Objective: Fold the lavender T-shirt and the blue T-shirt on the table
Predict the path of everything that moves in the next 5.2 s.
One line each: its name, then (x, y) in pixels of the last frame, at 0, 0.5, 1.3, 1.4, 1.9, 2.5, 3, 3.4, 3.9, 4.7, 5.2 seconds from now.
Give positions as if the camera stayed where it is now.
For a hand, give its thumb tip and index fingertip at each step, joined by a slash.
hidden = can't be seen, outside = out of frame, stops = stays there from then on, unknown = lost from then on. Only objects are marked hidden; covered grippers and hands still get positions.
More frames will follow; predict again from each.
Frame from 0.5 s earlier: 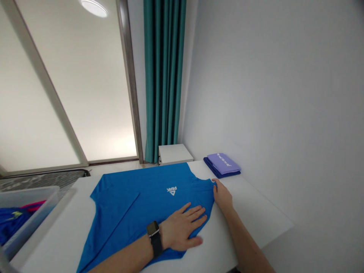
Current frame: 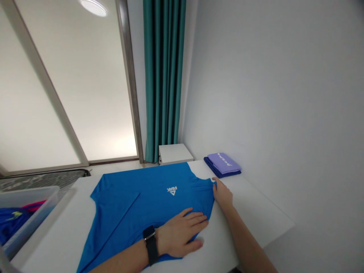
left hand: (202, 245)/(212, 225) (179, 196)/(183, 196) (176, 202)/(179, 201) (176, 203)/(179, 202) (176, 201)/(179, 200) (186, 177)/(186, 176) (183, 175)/(184, 174) (181, 175)/(183, 174) (180, 177)/(183, 174) (180, 175)/(182, 175) (180, 176)/(181, 177)
right hand: (215, 185)/(212, 179) (206, 183)/(204, 173) (194, 178)/(189, 175) (194, 177)/(189, 173) (193, 175)/(190, 177) (190, 176)/(188, 175) (189, 176)/(185, 174) (191, 174)/(187, 174) (188, 175)/(186, 175) (191, 174)/(185, 173) (192, 173)/(188, 170)

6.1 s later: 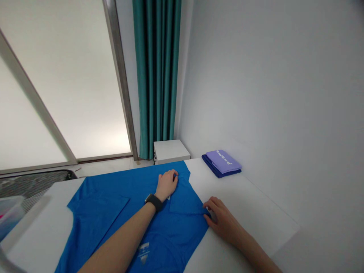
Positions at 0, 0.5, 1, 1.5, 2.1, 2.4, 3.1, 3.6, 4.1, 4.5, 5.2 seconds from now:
left hand: (176, 177)/(178, 176) (176, 177)/(177, 175) (175, 178)/(177, 176) (174, 177)/(177, 176) (175, 178)/(177, 177) (176, 177)/(177, 174) (174, 209)/(174, 209) (174, 213)/(174, 216) (173, 217)/(173, 217) (175, 214)/(174, 214) (163, 192)/(164, 195)
right hand: (208, 215)/(203, 211) (213, 215)/(210, 218) (213, 217)/(210, 221) (213, 209)/(208, 207) (185, 191)/(183, 180) (188, 188)/(186, 177) (196, 183)/(190, 178) (196, 186)/(190, 182) (196, 188)/(190, 183) (190, 196)/(186, 183) (195, 191)/(191, 182)

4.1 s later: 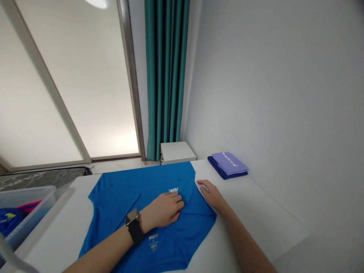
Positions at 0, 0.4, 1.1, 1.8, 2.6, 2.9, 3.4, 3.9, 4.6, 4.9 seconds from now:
left hand: (180, 212)/(179, 212) (181, 210)/(180, 210) (171, 189)/(171, 192) (181, 178)/(179, 183) (181, 178)/(179, 182) (180, 179)/(178, 182) (180, 179)/(179, 181) (192, 185)/(194, 180) (199, 196)/(193, 182) (198, 195)/(193, 182)
right hand: (202, 187)/(196, 183) (195, 194)/(192, 183) (200, 190)/(197, 182) (200, 191)/(196, 184) (200, 192)/(196, 185) (199, 195)/(195, 184) (211, 219)/(202, 203) (221, 216)/(213, 209) (225, 221)/(211, 217) (227, 223)/(212, 220)

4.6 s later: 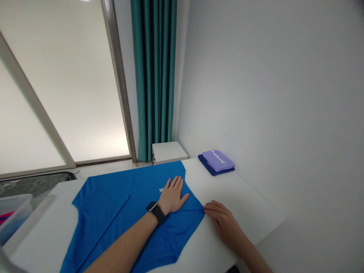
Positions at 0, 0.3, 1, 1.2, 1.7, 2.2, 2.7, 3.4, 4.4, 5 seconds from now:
left hand: (189, 194)/(184, 181) (188, 193)/(184, 180) (185, 191)/(184, 180) (178, 184)/(177, 173) (171, 180)/(174, 174) (173, 179)/(177, 178) (173, 179)/(178, 177) (173, 178)/(177, 178) (177, 185)/(178, 179) (183, 192)/(182, 180)
right hand: (213, 215)/(200, 212) (214, 217)/(201, 215) (191, 189)/(186, 181) (190, 191)/(186, 182) (191, 192)/(186, 181) (191, 192)/(186, 181) (189, 194)/(183, 189) (170, 204)/(172, 206) (202, 204)/(194, 193) (205, 203)/(196, 194)

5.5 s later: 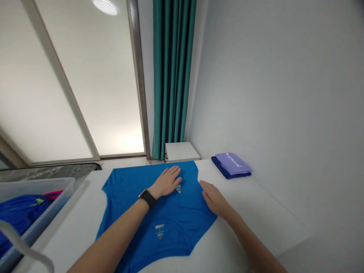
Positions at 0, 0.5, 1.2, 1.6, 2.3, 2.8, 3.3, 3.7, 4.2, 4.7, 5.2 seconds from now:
left hand: (180, 178)/(181, 169) (124, 192)/(127, 182) (126, 198)/(131, 196) (121, 198)/(124, 200) (129, 201)/(133, 202) (156, 230)/(166, 210) (159, 235)/(169, 213) (158, 235)/(168, 213) (159, 235)/(169, 213) (165, 234)/(172, 218) (184, 182)/(180, 181)
right hand: (203, 191)/(198, 183) (184, 189)/(182, 192) (186, 203)/(185, 206) (196, 210)/(191, 214) (209, 209)/(203, 202) (204, 206)/(203, 206) (218, 180)/(218, 183) (222, 183)/(223, 180) (196, 177)/(192, 172) (200, 172)/(193, 168) (198, 176)/(195, 174)

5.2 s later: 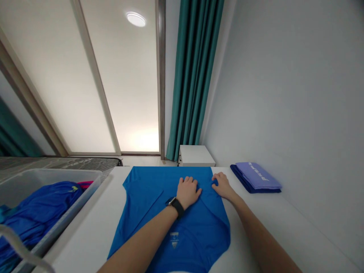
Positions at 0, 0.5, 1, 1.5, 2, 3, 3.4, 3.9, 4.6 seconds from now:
left hand: (201, 189)/(197, 187) (197, 189)/(198, 188) (192, 191)/(194, 191) (191, 192)/(193, 192) (191, 190)/(193, 191) (216, 235)/(221, 215) (217, 233)/(222, 212) (216, 233)/(222, 215) (222, 178)/(216, 180)
right hand: (215, 184)/(212, 181) (210, 182)/(208, 177) (209, 180)/(212, 182) (209, 179)/(210, 180) (211, 178)/(209, 179) (222, 184)/(218, 183) (222, 230)/(220, 219) (236, 236)/(231, 238) (232, 236)/(224, 228)

